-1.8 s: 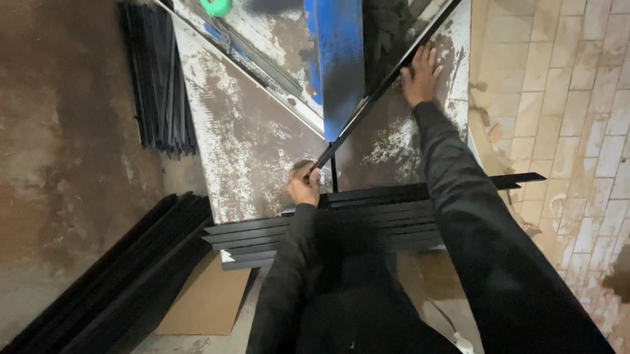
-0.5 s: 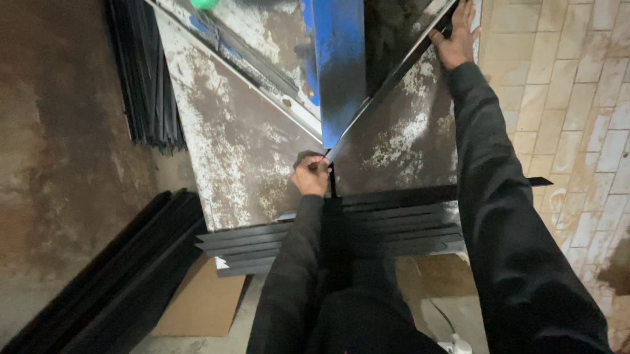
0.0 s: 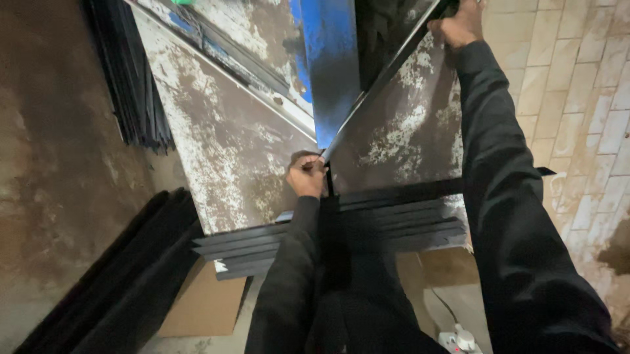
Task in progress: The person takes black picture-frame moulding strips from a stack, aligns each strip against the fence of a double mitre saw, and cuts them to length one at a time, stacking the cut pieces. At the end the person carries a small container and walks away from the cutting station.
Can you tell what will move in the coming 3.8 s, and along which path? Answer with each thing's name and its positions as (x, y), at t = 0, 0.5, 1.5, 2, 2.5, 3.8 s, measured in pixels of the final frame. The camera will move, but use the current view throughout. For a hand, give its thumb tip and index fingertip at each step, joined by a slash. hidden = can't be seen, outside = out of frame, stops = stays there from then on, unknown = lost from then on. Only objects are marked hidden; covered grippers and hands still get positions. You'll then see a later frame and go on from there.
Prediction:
black moulding strip: (399, 61) (397, 68) (400, 62) (404, 52) (430, 50) (424, 94)
black moulding strip: (330, 222) (330, 222) (330, 222) (330, 222) (330, 222) (343, 110)
left hand: (321, 157)/(319, 156) (324, 158)/(322, 157) (236, 196)/(189, 197) (237, 194)/(187, 195) (260, 199)/(242, 180) (221, 140)/(204, 128)

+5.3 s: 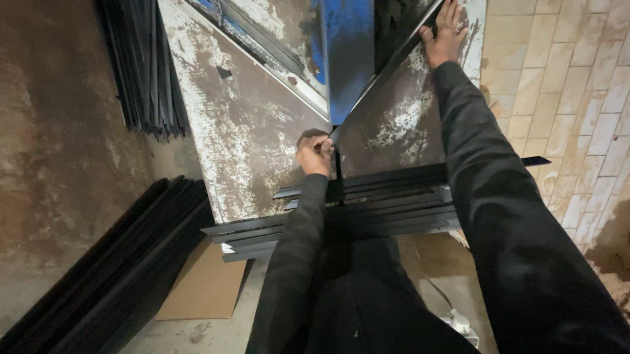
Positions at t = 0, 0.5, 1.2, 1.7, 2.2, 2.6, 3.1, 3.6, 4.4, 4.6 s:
black moulding strip: (404, 52) (397, 56) (392, 72) (396, 82) (397, 131) (410, 190) (393, 224) stops
black moulding strip: (330, 215) (330, 215) (330, 215) (330, 215) (330, 215) (330, 215) (339, 226) (360, 208) (380, 115) (387, 109)
left hand: (329, 132)/(328, 129) (329, 131)/(326, 129) (232, 188)/(180, 185) (235, 206)/(177, 207) (257, 268)/(236, 252) (230, 288)/(209, 276) (219, 297)/(217, 289) (227, 325)/(231, 316) (309, 227)/(305, 224) (320, 216)/(315, 214)

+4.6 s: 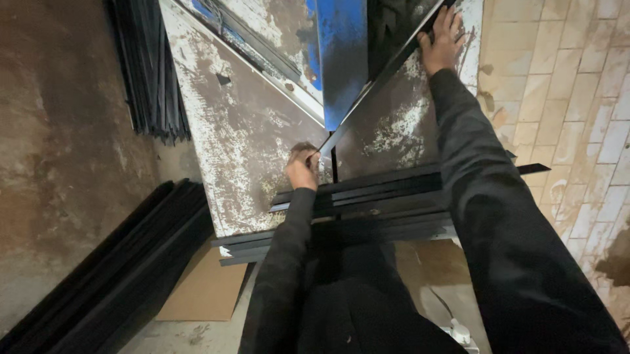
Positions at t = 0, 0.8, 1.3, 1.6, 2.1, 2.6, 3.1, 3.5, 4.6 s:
black moulding strip: (396, 175) (396, 175) (396, 175) (396, 175) (396, 175) (396, 175) (396, 175) (396, 175) (389, 211)
black moulding strip: (392, 67) (395, 66) (405, 57) (405, 54) (407, 50) (410, 82) (444, 101) (437, 143) (400, 198)
left hand: (319, 149)/(315, 147) (328, 141)/(324, 139) (298, 145)/(290, 141) (239, 177)/(192, 181) (240, 179)/(196, 185) (308, 213)/(304, 203) (343, 191)/(342, 186) (281, 164)/(274, 157) (354, 247)/(354, 214)
right hand: (408, 20)/outside (389, 44)/outside (354, 111)/(393, 53) (352, 111)/(392, 51) (351, 114)/(391, 53) (352, 155)/(385, 101) (376, 162)/(382, 132) (367, 190)/(370, 174) (521, 181)/(551, 173)

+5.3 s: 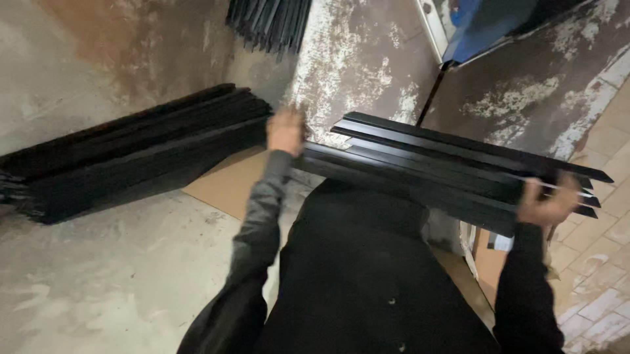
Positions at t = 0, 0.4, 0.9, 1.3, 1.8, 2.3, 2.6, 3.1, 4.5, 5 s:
black moulding strip: (404, 192) (389, 195) (386, 192) (438, 160) (554, 20) (551, 17) (559, 12) (553, 17) (563, 15) (558, 40)
left hand: (303, 135)/(307, 112) (275, 161)/(278, 134) (290, 175)/(275, 148) (308, 169)/(311, 162) (405, 94)/(407, 74) (422, 78)/(420, 76) (436, 71)/(433, 71) (440, 69)/(435, 71) (331, 72)/(294, 58) (337, 130)/(323, 108)
right hand: (528, 178)/(564, 170) (415, 205)/(423, 188) (429, 208)/(426, 199) (497, 163)/(507, 142) (533, 11)/outside outside outside unknown

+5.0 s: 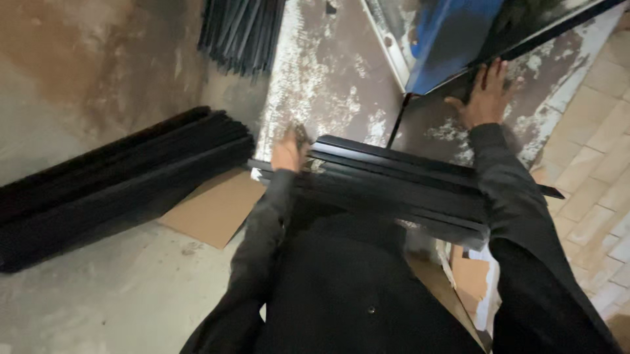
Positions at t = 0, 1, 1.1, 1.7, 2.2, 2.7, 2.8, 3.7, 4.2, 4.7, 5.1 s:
black moulding strip: (510, 53) (449, 171) (453, 172) (444, 178) stops
black moulding strip: (366, 208) (366, 208) (366, 208) (360, 221) (381, 228) (486, 108) (497, 94) (498, 61) (502, 57) (504, 57) (497, 62)
left hand: (308, 142)/(293, 121) (283, 103)/(271, 99) (254, 109)/(234, 86) (263, 205)/(266, 194) (278, 220)/(275, 214) (359, 154)/(377, 139) (371, 143)/(388, 126) (402, 104)/(400, 99) (413, 97)/(410, 93) (412, 100)/(409, 97) (403, 106)/(401, 102)
right hand: (435, 94)/(484, 50) (369, 182)/(376, 165) (367, 195)/(374, 176) (388, 237)/(391, 226) (422, 246)/(423, 239) (512, 97)/(545, 81) (516, 71)/(562, 56) (559, 4)/outside unknown

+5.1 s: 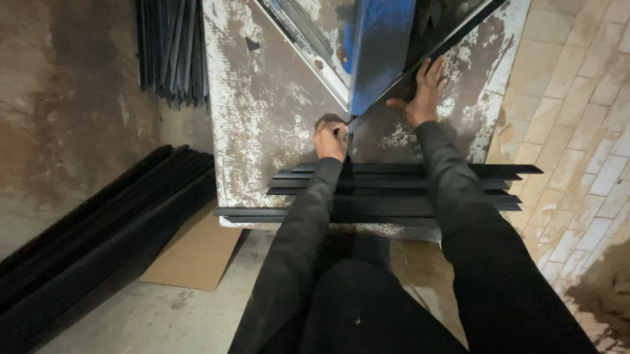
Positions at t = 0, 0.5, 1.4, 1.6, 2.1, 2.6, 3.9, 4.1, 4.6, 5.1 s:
black moulding strip: (431, 57) (430, 62) (434, 99) (424, 122) (436, 152) (435, 194) (403, 237) stops
black moulding strip: (343, 218) (343, 218) (343, 218) (343, 218) (343, 218) (343, 218) (328, 223) (316, 224) (358, 177) (399, 103)
left hand: (348, 125)/(344, 122) (249, 152)/(197, 140) (251, 189)/(222, 176) (325, 213)/(329, 202) (354, 213)/(353, 209) (330, 220)/(326, 202) (240, 261)/(240, 248) (241, 256)/(244, 242) (261, 244)/(259, 233) (314, 215)/(316, 207)
right hand: (373, 98)/(430, 39) (374, 103)/(427, 43) (369, 141)/(415, 87) (373, 151)/(403, 106) (395, 157)/(392, 140) (372, 198)/(362, 190) (379, 262)/(377, 258) (375, 274)/(375, 266) (429, 244)/(454, 227) (403, 145)/(445, 120)

